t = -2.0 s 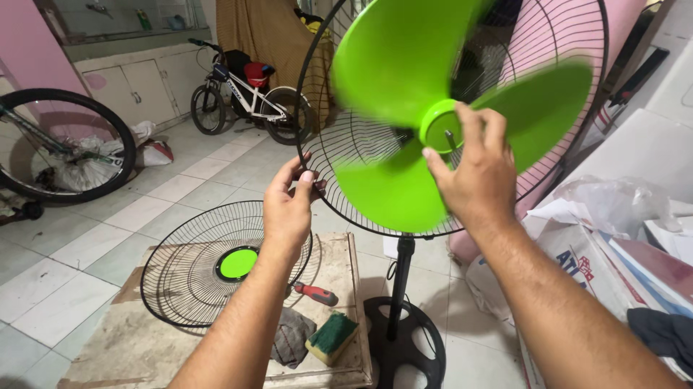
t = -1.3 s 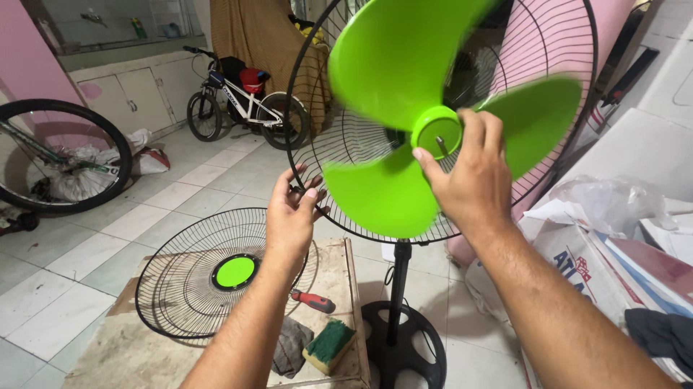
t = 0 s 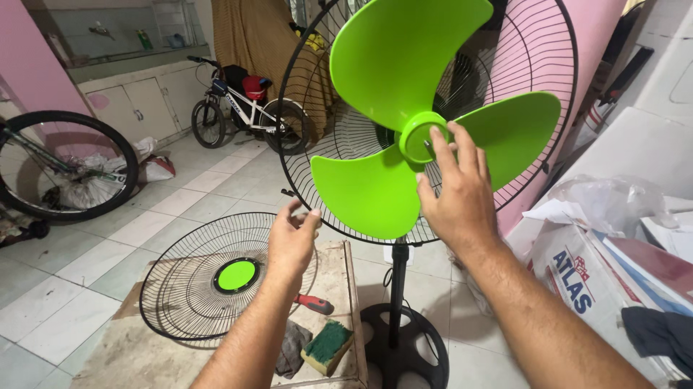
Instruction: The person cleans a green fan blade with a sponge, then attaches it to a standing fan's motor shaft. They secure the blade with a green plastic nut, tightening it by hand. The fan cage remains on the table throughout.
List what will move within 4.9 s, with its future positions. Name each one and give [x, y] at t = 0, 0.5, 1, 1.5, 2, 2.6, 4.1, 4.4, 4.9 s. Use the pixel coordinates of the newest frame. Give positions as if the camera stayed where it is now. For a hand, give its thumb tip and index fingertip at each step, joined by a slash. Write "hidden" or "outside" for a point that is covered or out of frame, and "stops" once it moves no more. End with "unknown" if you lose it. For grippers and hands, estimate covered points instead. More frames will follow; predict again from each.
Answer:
green plastic nut: hidden hidden [270, 310] [270, 310] [270, 310] [266, 302] [389, 340] [395, 348] [371, 344]
green and yellow sponge: [327, 346] [327, 346] [327, 346] [327, 346] [327, 346] [313, 355] [408, 357] [417, 362] [395, 351]
left hand: [315, 213]/[301, 203] [315, 224]/[318, 249] [387, 264]/[389, 243] [389, 317]/[375, 284] [331, 337]/[324, 318] [270, 305]/[266, 294] [377, 335]/[388, 324] [380, 338]/[393, 328] [366, 341]/[376, 328]
right hand: [422, 179]/[435, 131] [425, 207]/[435, 163] [401, 255]/[397, 250] [442, 281]/[390, 281] [384, 323]/[364, 321] [319, 368]/[319, 337] [395, 371]/[398, 339] [405, 372]/[414, 339] [386, 361]/[397, 337]

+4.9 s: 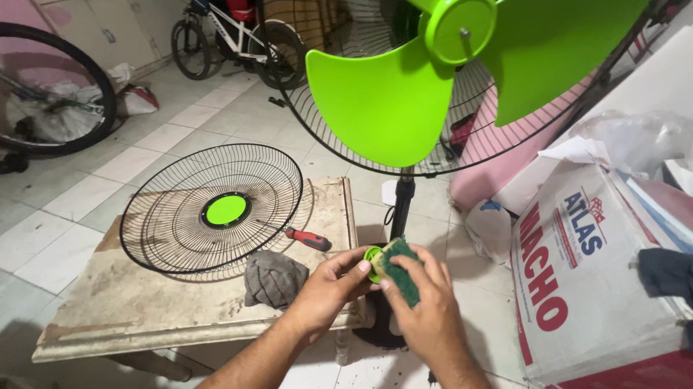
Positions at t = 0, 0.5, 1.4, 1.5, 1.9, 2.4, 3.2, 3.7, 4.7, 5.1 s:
green plastic nut: [372, 261] [314, 232] [299, 221] [298, 227] [295, 230] [295, 236] [294, 245] [297, 246] [305, 247] [307, 246]
green and yellow sponge: [398, 270] [314, 251] [286, 231] [284, 232] [278, 240] [271, 241] [294, 245] [303, 256] [306, 252] [297, 259]
left hand: [365, 264]/[376, 253] [324, 238]/[339, 224] [313, 230]/[331, 220] [313, 232]/[330, 224] [309, 232]/[322, 215] [309, 221]/[332, 243] [309, 224]/[330, 254] [312, 229]/[333, 260] [323, 237]/[344, 245] [319, 237]/[336, 248]
right hand: [386, 283]/[398, 260] [347, 269]/[351, 242] [331, 259]/[330, 236] [336, 257]/[334, 234] [324, 256]/[332, 231] [311, 247]/[326, 224] [340, 267]/[344, 242] [336, 274]/[347, 253] [342, 266]/[355, 251] [335, 281]/[342, 260]

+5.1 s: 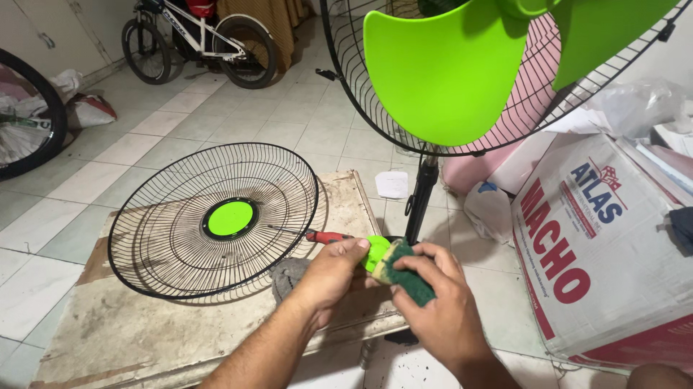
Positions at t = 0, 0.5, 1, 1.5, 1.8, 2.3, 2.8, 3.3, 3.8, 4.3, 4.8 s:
green plastic nut: [376, 254] [376, 256] [369, 243] [371, 242] [370, 240] [372, 244] [374, 245] [376, 249] [374, 245] [375, 254] [368, 249]
left hand: [363, 242]/[382, 251] [365, 243]/[383, 245] [372, 249]/[360, 226] [371, 245]/[374, 230] [373, 245]/[377, 228] [367, 246]/[376, 225] [372, 247]/[378, 233] [373, 248]/[381, 235] [371, 245]/[377, 229] [371, 251]/[384, 239] [367, 239]/[375, 236]

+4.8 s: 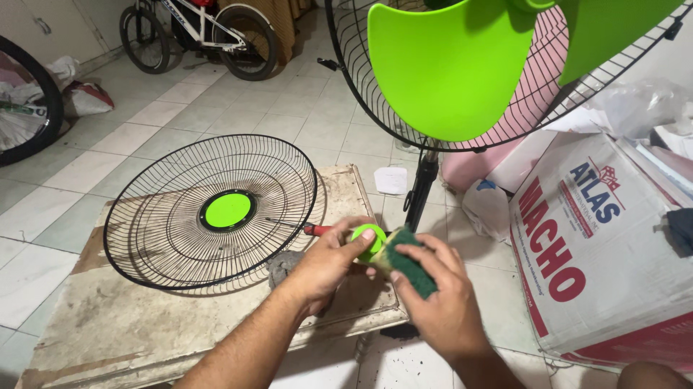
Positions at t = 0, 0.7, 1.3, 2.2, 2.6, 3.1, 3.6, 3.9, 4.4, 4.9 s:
green plastic nut: [368, 241] [369, 250] [361, 243] [361, 232] [383, 229] [388, 232] [406, 221] [415, 217] [493, 139] [559, 26]
green and yellow sponge: [405, 260] [412, 258] [382, 278] [370, 275] stops
left hand: [367, 230]/[376, 228] [379, 252]/[386, 255] [359, 239]/[366, 244] [352, 232]/[356, 230] [376, 244]/[376, 239] [382, 247]/[386, 238] [396, 242]/[403, 232] [400, 231]/[407, 225] [441, 95]/[435, 74] outside
right hand: [397, 277]/[402, 250] [404, 270]/[409, 246] [362, 282]/[374, 265] [380, 260]/[378, 269] [389, 237]/[378, 257] [397, 233]/[392, 232] [413, 227]/[414, 220] [420, 228]/[421, 213] [499, 144]/[500, 140] [544, 36]/[577, 18]

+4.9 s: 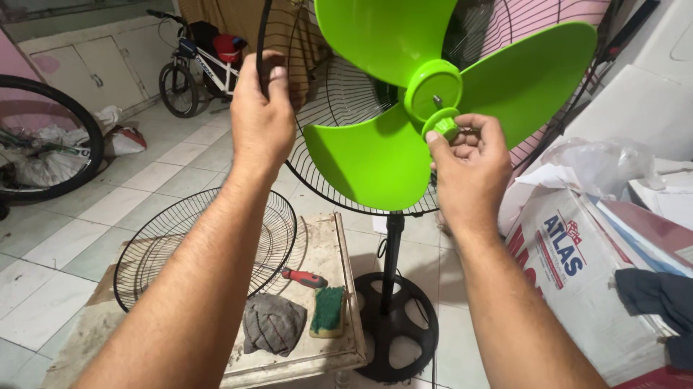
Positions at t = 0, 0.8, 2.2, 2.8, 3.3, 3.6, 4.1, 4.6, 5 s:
green plastic nut: [442, 128] [439, 124] [434, 109] [435, 119] [435, 108] [434, 108] [437, 99] [432, 105] [433, 104]
left hand: [282, 66]/[282, 59] [276, 74]/[284, 65] [414, 119]/[413, 104] [428, 117]/[423, 105] [422, 111]/[422, 97] [426, 108]/[420, 93] [431, 110]/[423, 92] [417, 117]/[408, 100] [388, 117]/[368, 93]
right hand: [431, 135]/[455, 122] [429, 132]/[451, 120] [425, 125]/[442, 101] [426, 131]/[443, 111] [426, 132]/[441, 107] [423, 131]/[439, 103] [432, 122]/[440, 98] [423, 122]/[438, 96] [421, 118]/[440, 94]

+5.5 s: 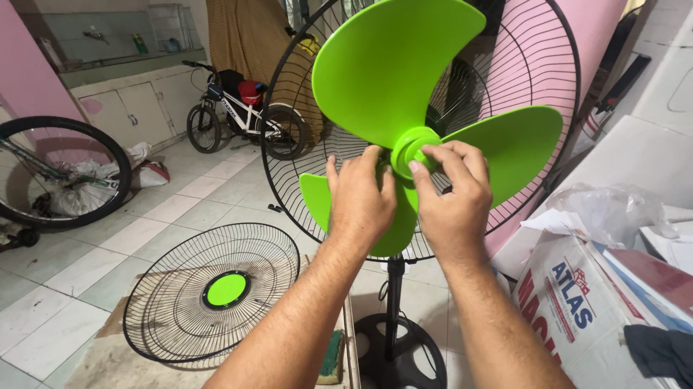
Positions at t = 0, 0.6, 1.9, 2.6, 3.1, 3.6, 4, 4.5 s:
right hand: [417, 167]/[428, 149] [407, 163]/[430, 145] [414, 170]/[432, 148] [418, 168]/[423, 144] [404, 170]/[422, 145] [406, 170]/[426, 133] [398, 173]/[408, 140] [403, 178]/[424, 140]

